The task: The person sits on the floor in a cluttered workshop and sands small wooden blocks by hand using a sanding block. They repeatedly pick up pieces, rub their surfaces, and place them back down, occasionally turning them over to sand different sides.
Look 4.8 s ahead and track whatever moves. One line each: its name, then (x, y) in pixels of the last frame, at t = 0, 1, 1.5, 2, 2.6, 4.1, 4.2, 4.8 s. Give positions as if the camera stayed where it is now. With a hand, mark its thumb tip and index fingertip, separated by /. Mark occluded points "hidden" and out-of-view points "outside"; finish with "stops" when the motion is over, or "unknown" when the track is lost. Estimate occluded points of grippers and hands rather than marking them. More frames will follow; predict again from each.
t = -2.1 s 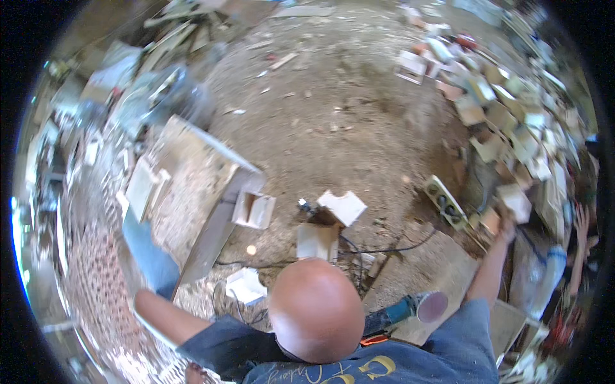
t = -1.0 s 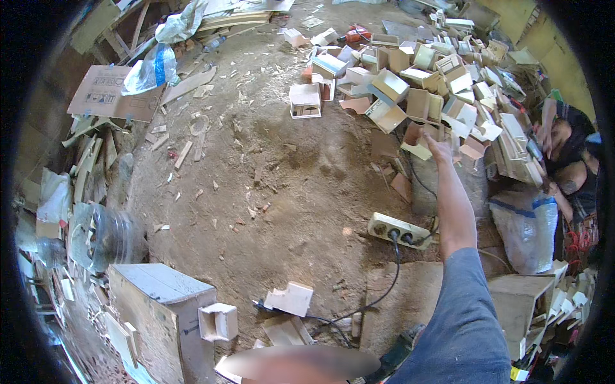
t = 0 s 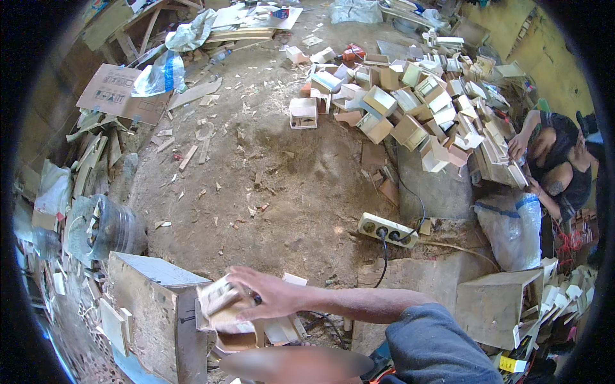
small slotted wooden box: (222, 300) (221, 318) stops
small pale wooden box: (434, 155) (428, 157) (262, 252) (209, 362) hidden (108, 355) stops
left hand: (212, 327)/(213, 325) outside outside outside outside/(119, 375) (102, 327)/(100, 331) (102, 327)/(100, 331) (97, 324)/(95, 327)
right hand: (239, 317)/(229, 274) (423, 142)/(427, 136) (312, 218)/(313, 209) (247, 327)/(250, 313) outside (133, 273)/(152, 257) stops

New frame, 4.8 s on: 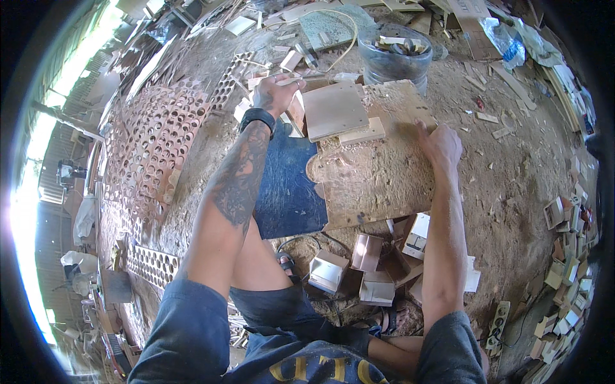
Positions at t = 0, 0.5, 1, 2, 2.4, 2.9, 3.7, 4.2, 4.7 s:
small slotted wooden box: (416, 236) (416, 236) (416, 236) (416, 236) (416, 236) (416, 236) (416, 236) (416, 236) (428, 241)
small pale wooden box: (293, 109) (293, 89) (267, 144) (297, 125) (300, 123) (294, 112) (293, 102) (276, 91) (276, 91)
left hand: (304, 83)/(288, 80) (295, 61)/(276, 63) (288, 172)/(262, 166) (302, 103)/(272, 88) (306, 92)/(291, 96) (299, 79)/(284, 90) (295, 73)/(283, 78) (245, 54)/(232, 57) (343, 272)/(352, 241)
right hand: (417, 122)/(437, 137) (421, 122)/(435, 135) (422, 118)/(441, 133) (424, 119)/(443, 130) (423, 120)/(440, 132) (423, 123)/(439, 135) (423, 125)/(434, 136) (441, 128)/(444, 147) (436, 226)/(438, 216)

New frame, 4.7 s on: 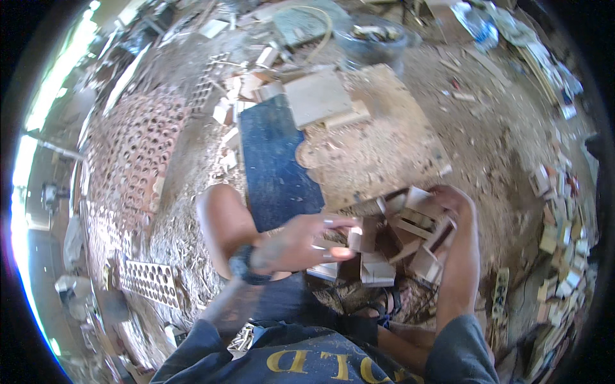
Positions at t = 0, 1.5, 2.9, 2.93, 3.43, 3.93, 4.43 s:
small slotted wooden box: (421, 215) (281, 115) (259, 146) (263, 150) (277, 159) (276, 106) (274, 101)
left hand: (346, 249)/(351, 218) (285, 82)/(271, 82) (289, 173)/(265, 171) (290, 182)/(268, 181) (276, 134)/(251, 124) (275, 77)/(262, 78) (272, 71)/(262, 78)
right hand: (427, 202)/(427, 192) (413, 110)/(424, 120) (411, 110)/(426, 125) (411, 110)/(426, 125) (410, 110)/(426, 123) (411, 113)/(424, 125) (413, 114)/(426, 129)

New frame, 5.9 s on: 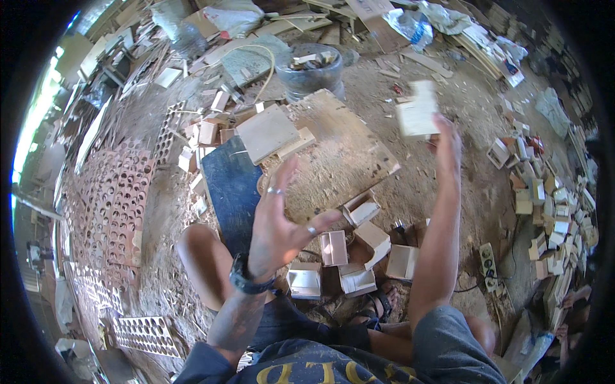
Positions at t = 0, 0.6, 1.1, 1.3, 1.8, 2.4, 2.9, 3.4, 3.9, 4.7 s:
small wooden box with a blue side: (418, 111) (240, 157) (236, 156) (234, 156) (231, 150) (228, 146) (227, 141) (216, 128) (227, 195) (240, 164)
left hand: (340, 216)/(292, 155) (251, 155)/(226, 137) (244, 127)/(215, 130) (241, 127)/(222, 129) (225, 116)/(212, 122) (221, 114)/(208, 121) (222, 109)/(206, 117) (214, 108)/(201, 111) (261, 225)/(249, 217) (233, 136)/(229, 140)
right hand: (434, 117)/(432, 118) (367, 94)/(359, 107) (350, 133)/(373, 134) (347, 132)/(371, 139) (347, 133)/(367, 143) (348, 132)/(366, 144) (349, 132)/(368, 144) (352, 131)/(368, 142) stops

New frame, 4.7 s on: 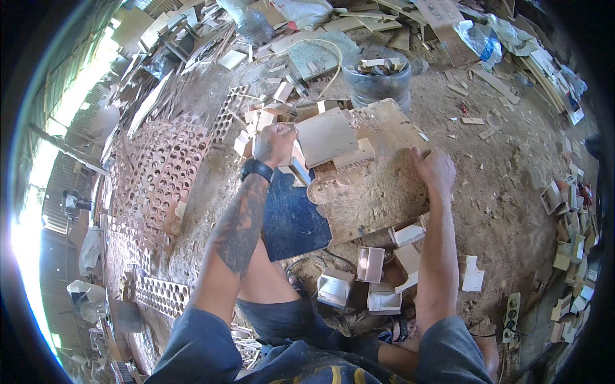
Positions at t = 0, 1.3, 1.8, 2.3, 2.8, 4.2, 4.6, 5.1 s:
small wooden box with a blue side: (295, 161) (290, 147) (287, 143) (285, 132) (263, 125) hidden hidden hidden
small tan wooden box: hidden hidden hidden hidden (425, 292) (278, 176) (278, 172) (295, 158)
left hand: (291, 133)/(286, 135) (288, 114)/(282, 116) (285, 109)/(276, 114) (280, 104)/(270, 107) (218, 102)/(209, 107) (264, 177)/(245, 149) (288, 148)/(265, 136) (307, 130)/(276, 123)
right hand: (413, 149)/(430, 160) (415, 149)/(426, 166) (417, 150)/(427, 165) (418, 150)/(428, 163) (439, 146)/(443, 166) (315, 183)/(296, 181) (280, 204)/(286, 221) (428, 135)/(439, 143)

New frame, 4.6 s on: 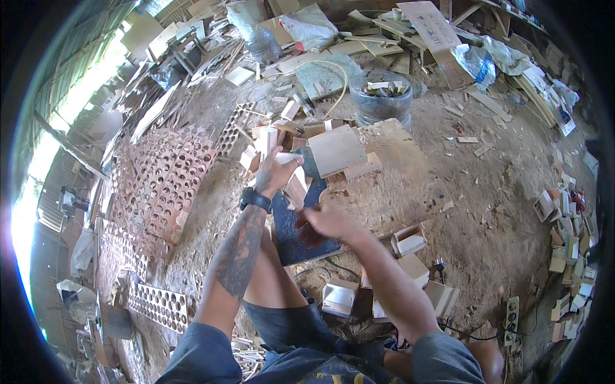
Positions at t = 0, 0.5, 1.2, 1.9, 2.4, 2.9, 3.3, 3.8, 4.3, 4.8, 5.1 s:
small tan wooden box: (293, 180) (310, 168) (305, 156) (304, 148) (284, 137) (301, 185) (319, 184) (297, 197) (306, 171) (303, 157) (303, 153)
left hand: (301, 159)/(279, 148) (319, 144)/(289, 137) (315, 134)/(298, 133) (311, 126)/(296, 127) (294, 128)/(269, 124) (320, 237)/(299, 236) (333, 174)/(315, 149) (296, 162)/(271, 159) (305, 143)/(288, 144) (302, 131)/(284, 133) (301, 126)/(287, 135)
right hand: (296, 208)/(300, 226) (428, 150)/(437, 158) (424, 160)/(433, 171) (425, 162)/(433, 175) stops

